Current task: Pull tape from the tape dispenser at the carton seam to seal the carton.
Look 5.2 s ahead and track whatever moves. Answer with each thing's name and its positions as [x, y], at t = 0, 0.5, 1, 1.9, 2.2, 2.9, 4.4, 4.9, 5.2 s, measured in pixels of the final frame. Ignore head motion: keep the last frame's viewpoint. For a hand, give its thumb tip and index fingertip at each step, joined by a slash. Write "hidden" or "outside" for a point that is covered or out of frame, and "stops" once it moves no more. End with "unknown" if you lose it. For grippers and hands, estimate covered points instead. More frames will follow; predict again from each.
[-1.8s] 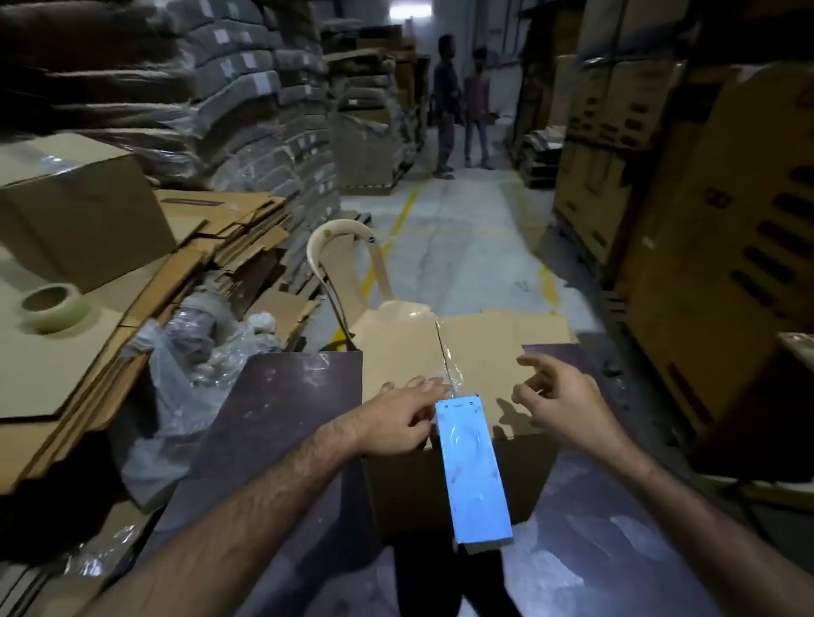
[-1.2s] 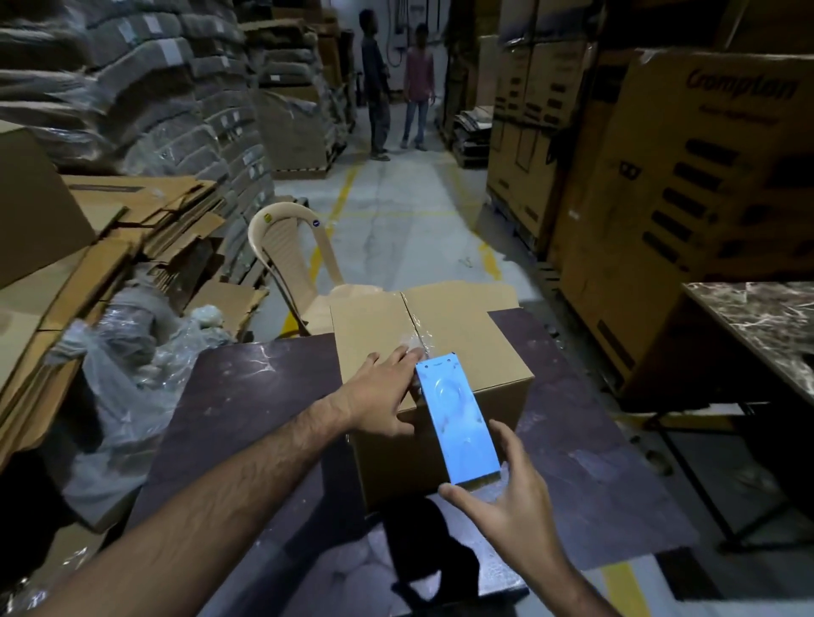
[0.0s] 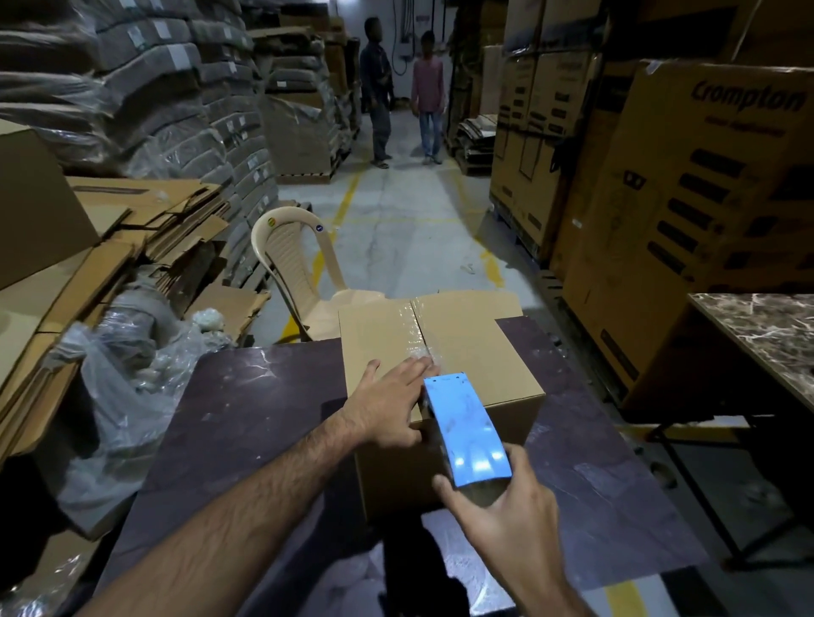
blue tape dispenser: [466, 433] [461, 441] [475, 507] [473, 544] [472, 557] [455, 493] [466, 508] [521, 510] [574, 483]
left hand: [423, 429]/[437, 358] [425, 427]/[440, 358] [435, 430]/[436, 357] [416, 433]/[449, 366] [417, 435]/[449, 366] [438, 411]/[447, 368] [427, 390]/[437, 361] [443, 400]/[446, 371] [531, 470]/[546, 451]
right hand: [432, 488]/[481, 456] [438, 506]/[479, 448] [441, 607]/[485, 522] unknown

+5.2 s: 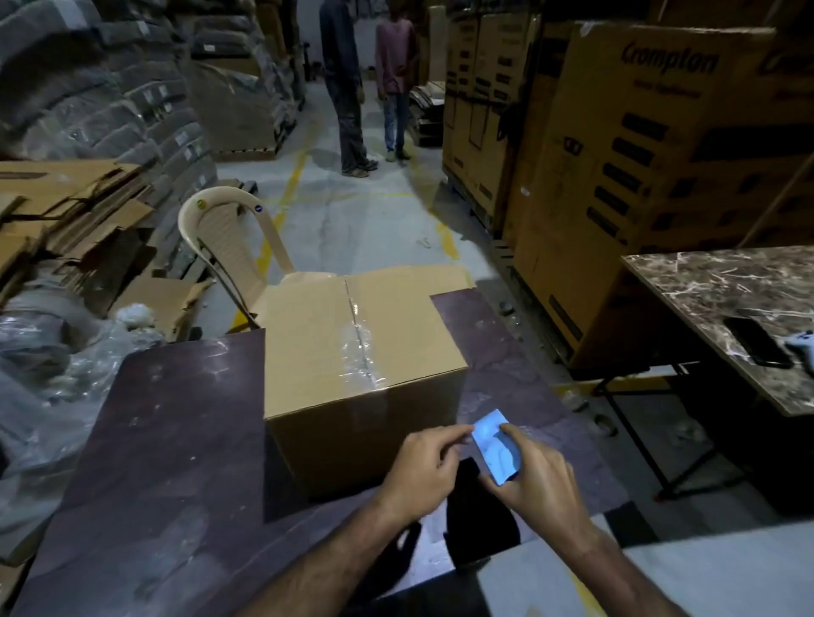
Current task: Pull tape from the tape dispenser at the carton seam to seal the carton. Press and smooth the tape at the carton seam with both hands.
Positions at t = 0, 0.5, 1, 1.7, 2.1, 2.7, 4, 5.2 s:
blue tape dispenser: [496, 450] [538, 447] [535, 451] [519, 453] stops
left hand: [456, 443]/[472, 422] [510, 476]/[538, 471] [513, 468]/[534, 470] [466, 407]/[468, 382] [366, 421]/[346, 336] [367, 406]/[337, 333] [373, 418]/[355, 372] [368, 411]/[348, 340]
right hand: [479, 479]/[502, 429] [546, 513]/[539, 459] [548, 489]/[528, 446] [528, 393]/[509, 366] [397, 382]/[374, 351] [363, 369]/[351, 346] [388, 378]/[367, 370] [370, 416]/[358, 338]

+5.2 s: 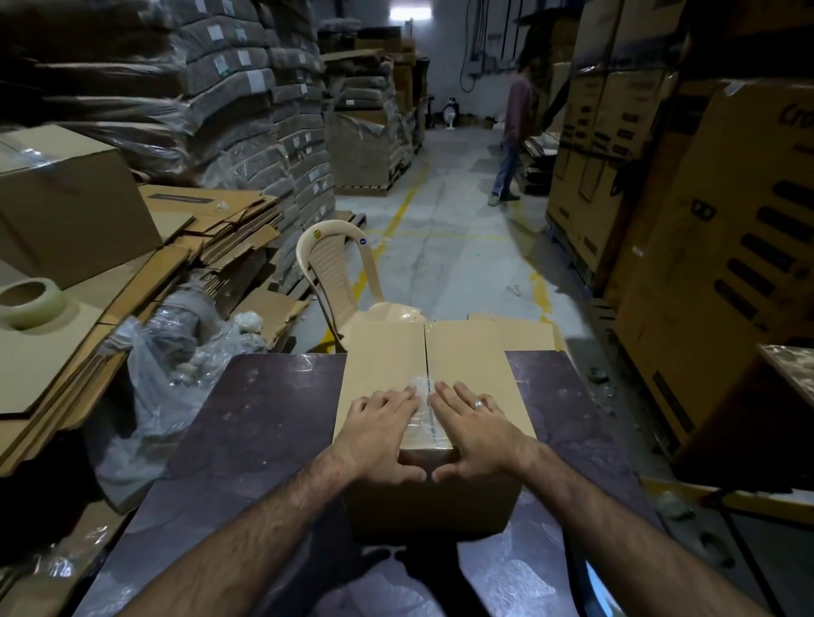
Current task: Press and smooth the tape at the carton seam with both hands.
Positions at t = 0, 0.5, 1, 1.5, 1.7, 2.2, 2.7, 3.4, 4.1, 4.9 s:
left hand: [427, 466]/[420, 389] [423, 463]/[415, 385] [424, 460]/[413, 388] [425, 462]/[413, 395] [423, 461]/[416, 387] [415, 403]/[422, 379] stops
right hand: [427, 473]/[429, 388] [421, 433]/[427, 385] [422, 402]/[419, 380] [436, 398]/[423, 386] [433, 384]/[421, 372] [442, 388]/[429, 373] [442, 398]/[426, 384] [443, 400]/[425, 387] [442, 401]/[427, 388] [448, 402]/[431, 406]

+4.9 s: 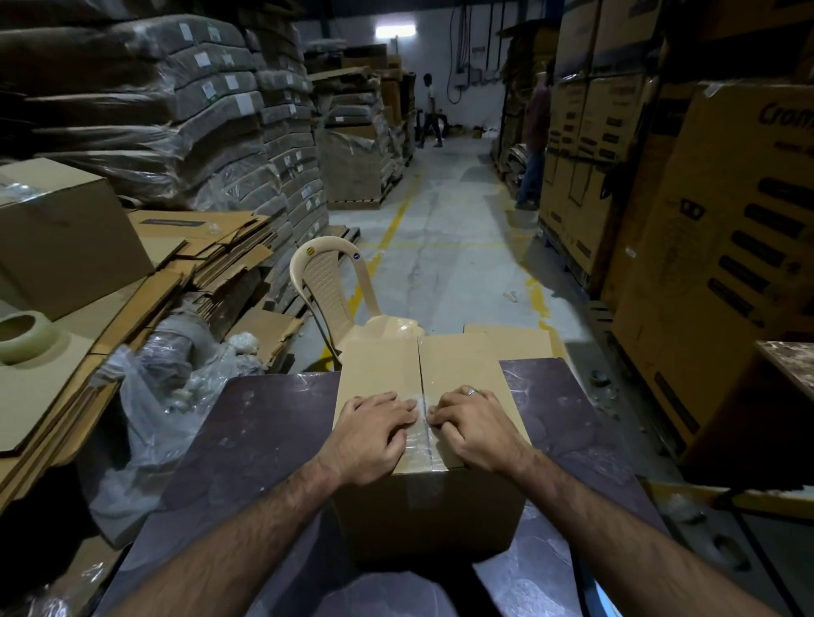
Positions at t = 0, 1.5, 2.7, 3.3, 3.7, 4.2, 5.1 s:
left hand: [408, 427]/[419, 407] [413, 488]/[419, 435] [411, 482]/[412, 448] [412, 495]/[412, 443] [407, 505]/[410, 444] [405, 490]/[415, 445] [399, 506]/[415, 451]
right hand: [442, 421]/[427, 425] [443, 489]/[426, 442] [443, 487]/[432, 451] [446, 495]/[434, 450] [461, 494]/[436, 448] [436, 502]/[432, 452] [454, 497]/[434, 457]

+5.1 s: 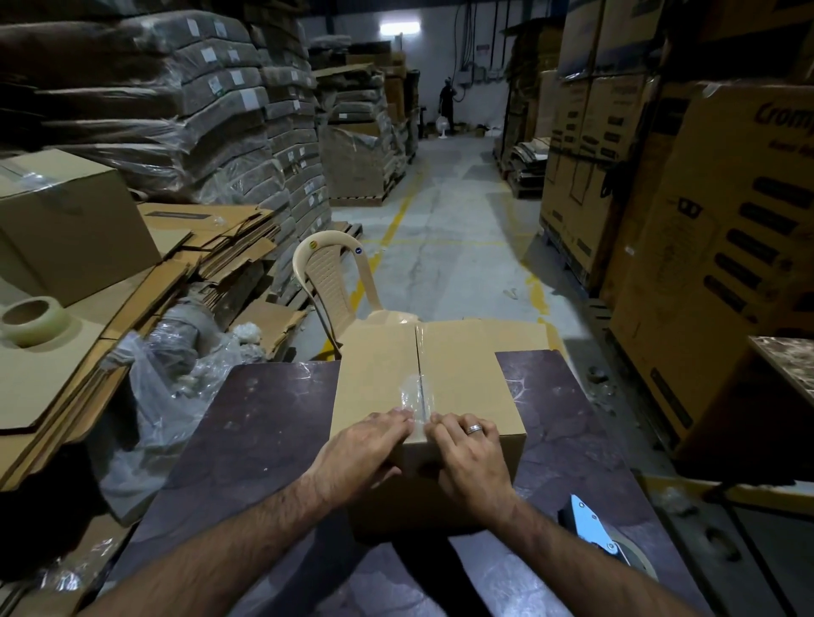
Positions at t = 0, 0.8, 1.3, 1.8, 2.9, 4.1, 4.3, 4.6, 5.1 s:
left hand: [396, 480]/[413, 428] [410, 452]/[409, 420] [413, 461]/[410, 423] [411, 464]/[413, 426] [411, 416]/[413, 382] [412, 420]/[415, 408] [412, 426]/[418, 406] [414, 471]/[407, 425] [407, 479]/[405, 425]
right hand: [449, 471]/[431, 434] [428, 443]/[428, 428] [440, 455]/[432, 431] [440, 451]/[435, 434] [427, 409]/[423, 399] [433, 443]/[419, 406] [434, 447]/[432, 419] [431, 466]/[436, 420] [446, 475]/[435, 421]

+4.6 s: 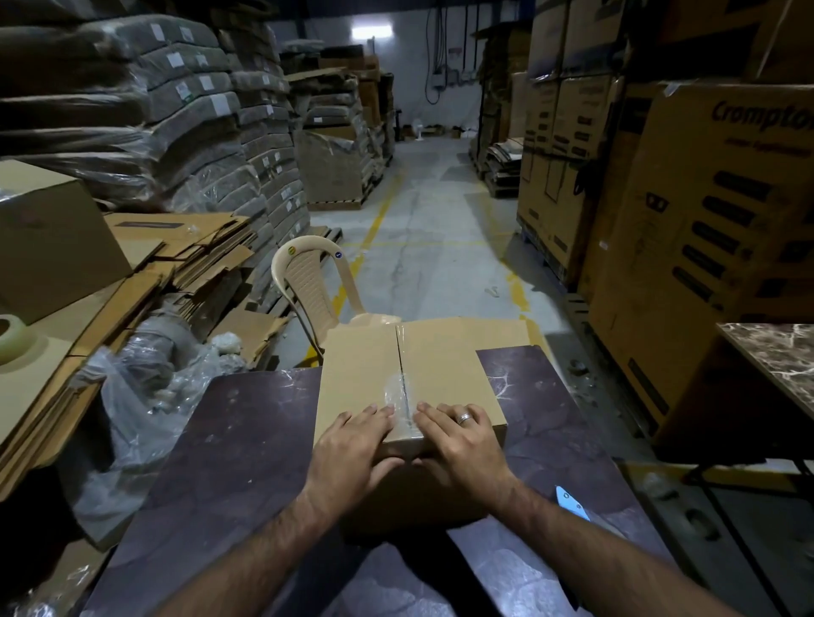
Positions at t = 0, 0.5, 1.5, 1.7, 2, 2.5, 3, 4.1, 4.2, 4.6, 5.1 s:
left hand: [399, 473]/[391, 428] [393, 482]/[389, 427] [401, 477]/[398, 426] [403, 493]/[395, 423] [398, 459]/[398, 428] [396, 407]/[402, 393] [395, 400]/[395, 369] [396, 508]/[393, 432] [388, 511]/[390, 431] [394, 496]/[392, 429] [372, 490]/[394, 424]
right hand: [416, 467]/[420, 421] [432, 475]/[419, 421] [413, 448]/[421, 423] [433, 475]/[420, 423] [411, 443]/[422, 429] [413, 414]/[408, 414] [406, 392]/[401, 373] [430, 490]/[423, 425] [442, 491]/[424, 424] [434, 486]/[424, 424] [457, 472]/[439, 424]

